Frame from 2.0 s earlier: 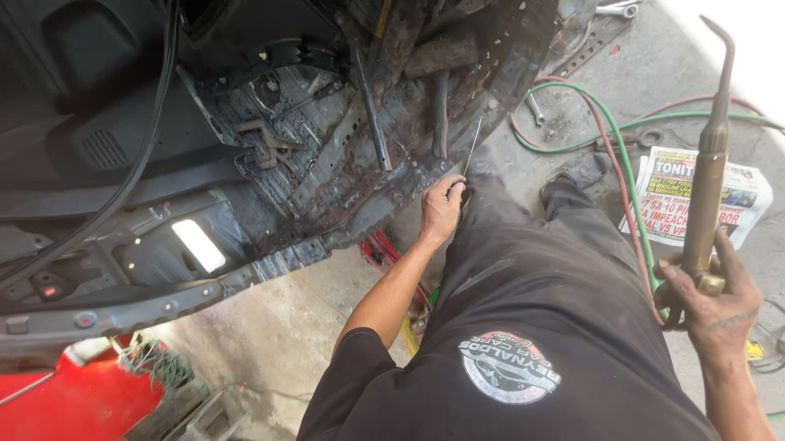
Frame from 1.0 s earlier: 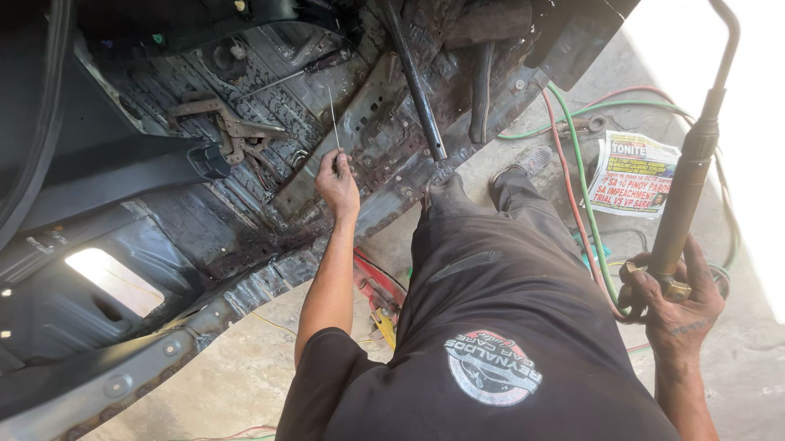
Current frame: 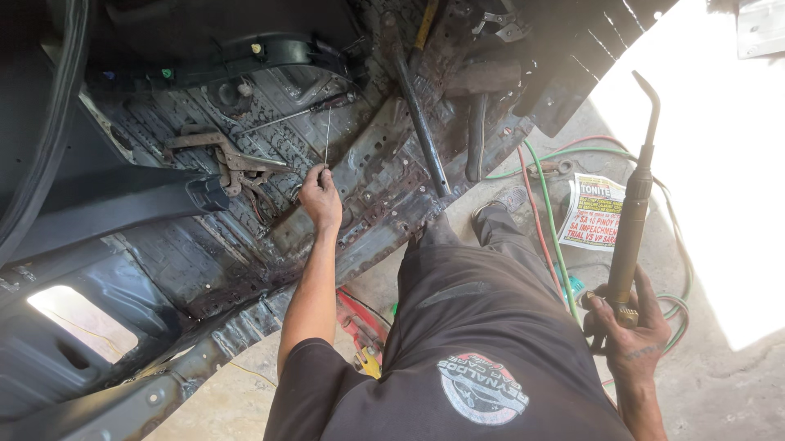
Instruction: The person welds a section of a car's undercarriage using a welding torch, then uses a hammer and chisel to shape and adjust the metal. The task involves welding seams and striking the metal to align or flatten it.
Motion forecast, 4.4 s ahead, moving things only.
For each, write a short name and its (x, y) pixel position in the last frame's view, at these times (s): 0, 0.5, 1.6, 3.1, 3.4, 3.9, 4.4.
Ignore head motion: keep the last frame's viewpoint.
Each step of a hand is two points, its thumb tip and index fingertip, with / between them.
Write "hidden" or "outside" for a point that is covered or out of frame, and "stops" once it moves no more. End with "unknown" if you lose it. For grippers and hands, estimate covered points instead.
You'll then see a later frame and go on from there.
brass welding torch with hoses: (635, 208) (629, 208) (578, 182) (430, 226) (380, 264) (321, 320) (338, 312)
left hand: (325, 172)/(325, 166) (317, 166)/(316, 161) (318, 161)/(314, 152) unknown
right hand: (593, 298)/(630, 261) (584, 296)/(631, 257) (566, 271)/(594, 237) (492, 271)/(477, 234) (444, 311)/(430, 276) (390, 352)/(365, 343) (398, 365)/(385, 332)

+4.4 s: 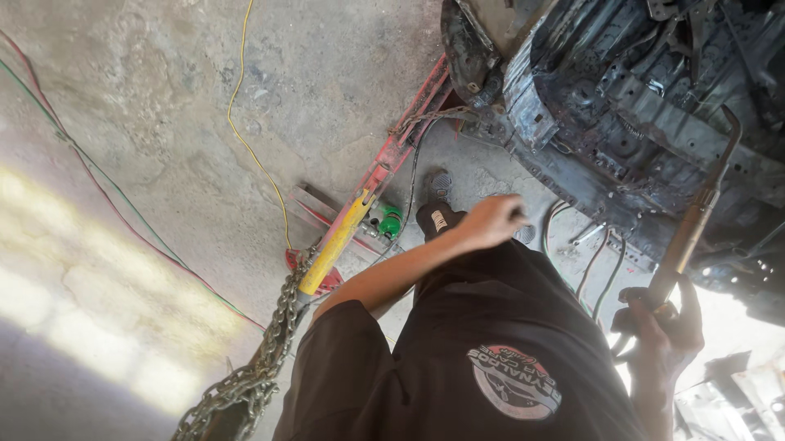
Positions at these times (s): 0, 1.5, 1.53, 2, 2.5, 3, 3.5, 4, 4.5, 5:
brass welding torch with hoses: (693, 223) (673, 231) (673, 235) (691, 264) (749, 228) (764, 195) (766, 186) (729, 116) (728, 128) (731, 126)
left hand: (528, 224)/(520, 216) (424, 203)/(418, 201) (423, 204)/(417, 202) (435, 199)/(427, 197) (506, 199)/(498, 196) (563, 201)/(557, 196) (547, 171)/(539, 167) (512, 166)/(505, 162) (538, 165)/(534, 159) (549, 217)/(543, 209)
right hand: (638, 300)/(665, 276) (618, 305)/(651, 282) (618, 306)/(652, 283) (624, 316)/(661, 299) (681, 278)/(677, 270) (681, 253)/(682, 238) (675, 234)/(686, 222) (660, 147)/(685, 141) (629, 186)/(660, 171) (573, 312)/(573, 302)

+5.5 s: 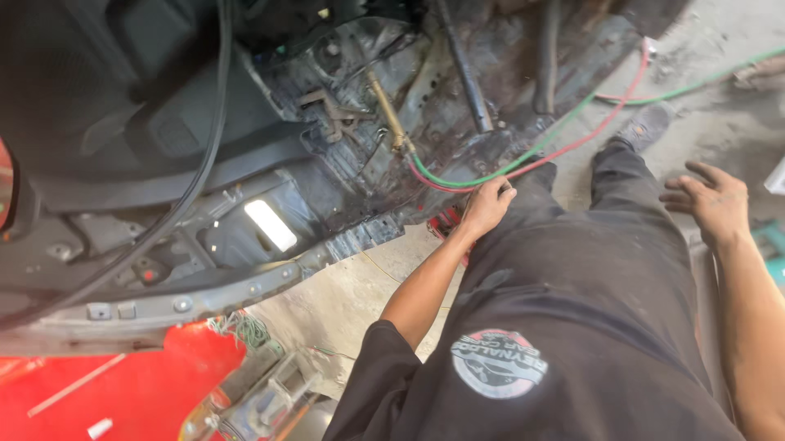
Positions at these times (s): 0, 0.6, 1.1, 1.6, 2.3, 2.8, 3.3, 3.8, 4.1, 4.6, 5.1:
long black-handled screwdriver: (374, 60) (384, 60) (419, 92) (590, 175) (743, 24) (714, 35) (728, 42) (725, 39) (720, 41) (710, 45) (699, 56)
left hand: (511, 186)/(505, 187) (421, 32)/(416, 26) (412, 82)/(415, 82) (571, 206)/(589, 191) (591, 214)/(588, 204) (575, 201)/(575, 193) (607, 147)/(606, 142) (565, 94)/(561, 85) (505, 72)/(499, 60) (728, 129)/(695, 105) (762, 90)/(755, 84)
right hand: (680, 177)/(684, 159) (709, 247)/(722, 231) (598, 196)/(615, 173) (619, 164)/(620, 145) (753, 58)/(756, 37) (718, 59)/(721, 42) (739, 72)/(755, 58) (737, 72)/(751, 58) (728, 73)/(741, 53) (705, 77)/(718, 58) (697, 95)/(699, 60)

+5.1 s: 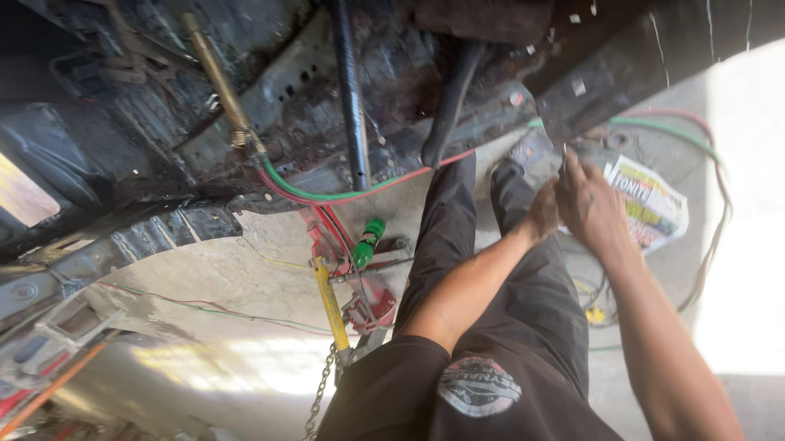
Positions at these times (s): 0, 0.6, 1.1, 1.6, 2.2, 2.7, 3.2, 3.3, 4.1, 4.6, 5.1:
long black-handled screwdriver: (565, 152) (563, 159) (549, 164) (536, 163) (529, 165) (523, 163) (511, 168) (495, 198) (486, 50) (457, 48) (412, 46)
ball-peen hammer with steel pipe handle: (347, 80) (347, 36) (480, 190) (606, 249) (627, 242) (581, 207) (558, 190) (564, 196) (561, 203) (542, 177) (557, 254)
rusty short sledgehammer: (470, 51) (470, 51) (470, 51) (470, 51) (470, 51) (470, 51) (470, 51) (470, 51) (470, 51) (460, 45) (422, 60)
left hand: (589, 188)/(585, 175) (583, 177)/(562, 177) (579, 178)/(569, 190) (569, 175)/(557, 191) (555, 181)/(540, 192) (548, 185)/(538, 201) (516, 217)/(514, 222) (498, 239)/(492, 242) (455, 114)/(433, 83) (431, 108)/(417, 85) (375, 105)/(363, 85)
right hand: (552, 185)/(563, 153) (350, 98)/(365, 55) (491, 274)/(505, 245) (555, 276)/(555, 277) (563, 243)/(565, 251) (533, 230)/(536, 222) (518, 211)/(523, 202) (522, 220)/(524, 209) (519, 219)/(526, 211) (505, 194)/(512, 186) (521, 280)/(524, 282)

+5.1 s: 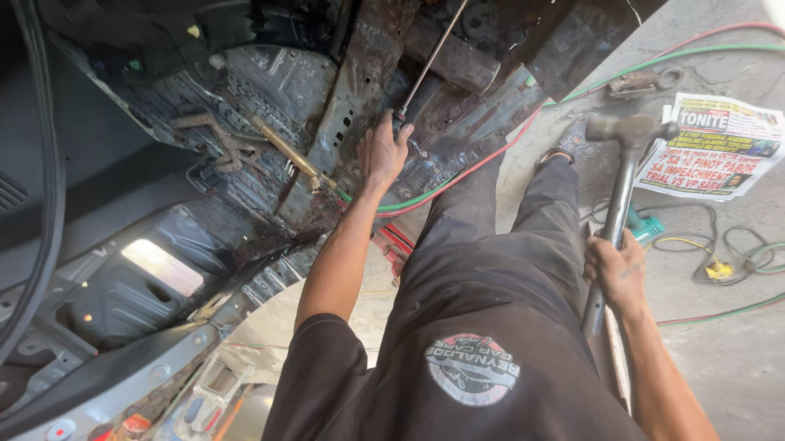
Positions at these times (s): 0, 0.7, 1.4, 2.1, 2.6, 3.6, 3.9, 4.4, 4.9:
long black-handled screwdriver: (427, 67) (418, 77) (429, 80) (428, 63) (400, 92) (421, 80) (438, 83) (447, 79) (451, 77)
ball-peen hammer with steel pipe handle: (618, 202) (562, 72) (535, 73) (573, 178) (588, 197) (662, 229) (665, 239) (684, 243) (664, 231)
left hand: (410, 125)/(396, 113) (424, 118)/(406, 105) (434, 118)/(422, 109) (426, 119)/(416, 108) (397, 146)/(382, 135) (423, 128)/(403, 118) (438, 127)/(417, 124) (443, 115)/(426, 118) (447, 115)/(432, 118)
right hand: (592, 239)/(597, 241) (583, 141)/(598, 105) (564, 141)/(573, 107) (585, 247)/(605, 209) (596, 251)/(604, 231) (641, 237)/(640, 252) (645, 247)/(648, 256) (660, 247)/(661, 260) (648, 245)/(655, 246)

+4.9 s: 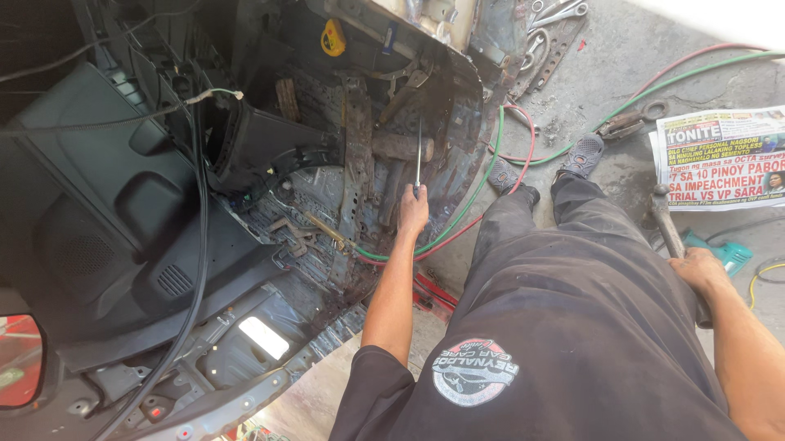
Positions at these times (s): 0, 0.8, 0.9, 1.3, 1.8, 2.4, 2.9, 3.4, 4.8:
long black-handled screwdriver: (418, 159) (430, 174) (422, 186) (377, 206) (339, 194) (337, 183) (335, 195) hidden hidden
ball-peen hammer with steel pipe handle: (673, 239) (671, 237) (662, 234) (598, 233) (527, 238) (436, 223) (408, 139) (382, 137) (359, 151)
left hand: (423, 183)/(418, 189) (441, 208)/(437, 210) (439, 223)/(433, 223) (398, 235)/(394, 237) (359, 206)/(350, 201) (365, 190)/(353, 181) (353, 235)/(345, 228) (432, 296)/(434, 294) (347, 255)/(354, 247)
right hand: (657, 255)/(677, 256) (683, 252)/(698, 256) (680, 249)/(694, 253) (647, 248)/(668, 239) (605, 275)/(629, 253) (533, 259)/(551, 228) (443, 66)/(454, 48) (433, 102)/(430, 104) (374, 230)/(372, 223)

